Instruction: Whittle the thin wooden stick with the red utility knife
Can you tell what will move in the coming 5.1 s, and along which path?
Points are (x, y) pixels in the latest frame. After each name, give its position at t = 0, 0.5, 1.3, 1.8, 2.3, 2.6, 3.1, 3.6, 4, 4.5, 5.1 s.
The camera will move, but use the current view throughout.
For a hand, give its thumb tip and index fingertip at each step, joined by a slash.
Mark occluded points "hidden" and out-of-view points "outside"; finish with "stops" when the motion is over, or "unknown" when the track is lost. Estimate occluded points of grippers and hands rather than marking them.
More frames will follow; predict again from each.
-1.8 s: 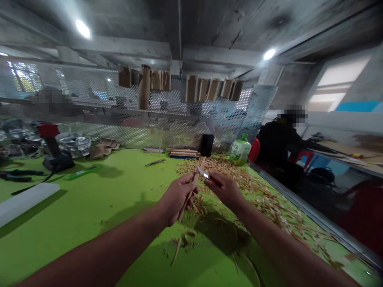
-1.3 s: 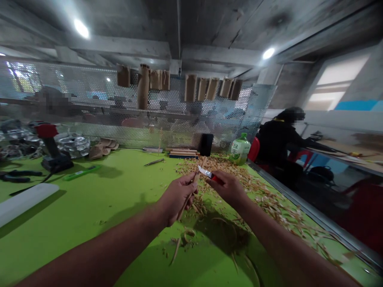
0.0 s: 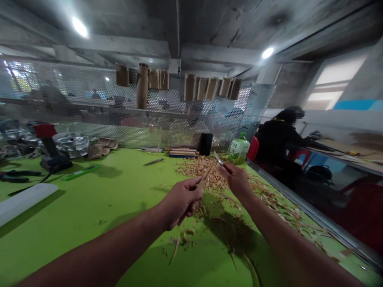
thin wooden stick: (199, 187) (191, 186) (198, 187) (190, 187) (193, 187) (191, 187) (191, 186) (193, 185) (191, 184) (190, 183) (196, 185)
red utility knife: (223, 166) (207, 184) (230, 166) (205, 182) (221, 168) (207, 181) (213, 176) (220, 168) (214, 173) (205, 181) (238, 163)
left hand: (204, 194)/(205, 179) (195, 182)/(201, 178) (199, 188)/(204, 178) (193, 181)/(200, 178) (195, 186)/(199, 174) (193, 183)/(198, 174) (195, 185)/(198, 174) (194, 185)/(197, 173) (194, 183)/(196, 172) (195, 182)/(198, 177) (199, 188)/(200, 174)
right hand: (219, 167)/(225, 177) (202, 187)/(210, 192) (224, 165)/(231, 175) (202, 186)/(210, 190) (216, 170)/(224, 179) (202, 185)/(210, 190) (207, 178)/(212, 183) (216, 170)/(223, 178) (209, 176)/(216, 183) (202, 184)/(208, 187) (229, 162)/(236, 173)

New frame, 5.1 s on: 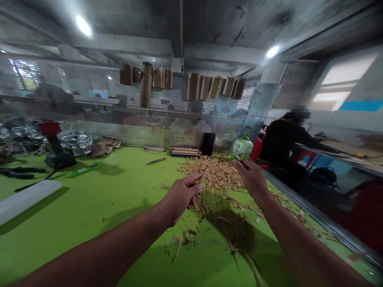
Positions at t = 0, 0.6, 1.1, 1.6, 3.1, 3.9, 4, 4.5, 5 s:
red utility knife: (241, 163) (207, 181) (234, 163) (206, 184) (212, 176) (212, 178) (208, 183) (219, 171) (219, 169)
left hand: (201, 187)/(203, 174) (198, 182)/(202, 179) (203, 189)/(204, 177) (198, 185)/(200, 184) (199, 185)/(201, 175) (198, 187)/(201, 177) (198, 186)/(201, 186) (199, 188)/(201, 176) (198, 190)/(198, 176)
right hand: (232, 161)/(239, 172) (204, 184)/(210, 188) (228, 164)/(234, 174) (202, 188)/(209, 192) (207, 181)/(212, 184) (206, 182)/(212, 186) (203, 188)/(211, 192) (212, 174)/(216, 178) (216, 172)/(223, 178)

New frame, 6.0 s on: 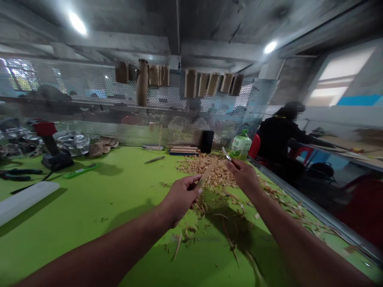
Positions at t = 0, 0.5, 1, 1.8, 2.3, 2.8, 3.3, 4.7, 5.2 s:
red utility knife: (230, 160) (206, 182) (212, 174) (215, 172) (208, 178) (237, 159) (210, 178) (204, 181) (217, 170)
left hand: (202, 191)/(202, 175) (199, 186)/(202, 183) (199, 187)/(202, 177) (196, 184)/(201, 177) (196, 182)/(202, 181) (199, 190)/(205, 179) (197, 186)/(203, 180) (195, 185)/(199, 188) (198, 185)/(204, 181)
right hand: (225, 163)/(234, 173) (203, 185)/(211, 190) (207, 179)/(212, 182) (208, 176)/(213, 181) (205, 181)/(211, 184) (230, 160)/(236, 171) (205, 182)/(213, 187) (202, 187)/(208, 190) (211, 174)/(217, 178)

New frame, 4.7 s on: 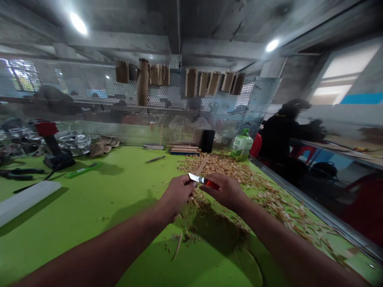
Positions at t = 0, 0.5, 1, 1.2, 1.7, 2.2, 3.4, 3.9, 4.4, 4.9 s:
red utility knife: (204, 181) (217, 170) (216, 169) (208, 181) (213, 173) (217, 169) (222, 166) (212, 172) (216, 170) (217, 171)
left hand: (196, 184)/(199, 187) (198, 185)/(204, 181) (199, 187)/(203, 178) (198, 185)/(202, 183) (199, 185)/(204, 179) (198, 185)/(204, 184) (196, 184)/(201, 185) (196, 184)/(199, 190) (197, 185)/(201, 187) (197, 185)/(200, 193)
right hand: (202, 187)/(209, 190) (212, 173)/(217, 177) (212, 173)/(218, 178) (204, 184)/(212, 189) (208, 177)/(214, 181) (212, 172)/(217, 176) (216, 170)/(224, 177) (211, 174)/(217, 179) stops

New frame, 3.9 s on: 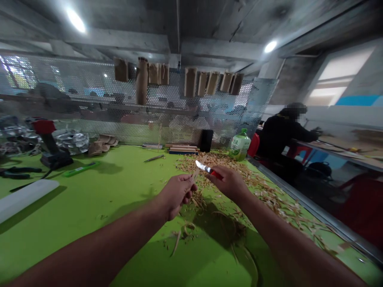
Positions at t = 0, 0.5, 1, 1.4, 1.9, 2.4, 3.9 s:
red utility knife: (209, 171) (214, 169) (215, 169) (216, 168) (222, 161) (209, 172) (238, 159)
left hand: (194, 183)/(197, 188) (195, 183)/(199, 186) (195, 183)/(198, 191) (195, 182)/(199, 189) (194, 183)/(201, 185) (196, 183)/(200, 175) (199, 187)/(202, 178)
right hand: (209, 173)/(215, 178) (209, 172)/(215, 177) (210, 173)/(216, 177) (211, 171)/(216, 176) (219, 165)/(226, 173) (205, 176)/(211, 180) (232, 157)/(238, 168)

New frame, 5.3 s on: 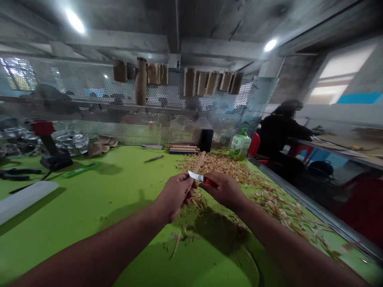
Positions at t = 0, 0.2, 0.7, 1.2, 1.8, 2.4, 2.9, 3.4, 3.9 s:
thin wooden stick: (191, 183) (194, 182) (192, 182) (201, 184) (192, 182) stops
red utility knife: (204, 179) (214, 169) (206, 176) (227, 160) (208, 175) (221, 161) (208, 173) (216, 167) (211, 170)
left hand: (193, 180)/(197, 185) (195, 184)/(200, 188) (194, 180)/(200, 176) (200, 187)/(205, 177) (195, 181)/(201, 178) (192, 180)/(195, 172) (194, 180)/(198, 173) (192, 180)/(196, 171) (194, 180)/(196, 170)
right hand: (200, 184)/(207, 187) (210, 171)/(217, 177) (203, 180)/(210, 185) (223, 161)/(230, 171) (204, 179)/(211, 183) (219, 166)/(226, 173) (204, 178)/(210, 182) (214, 170)/(221, 176) (206, 174)/(213, 179)

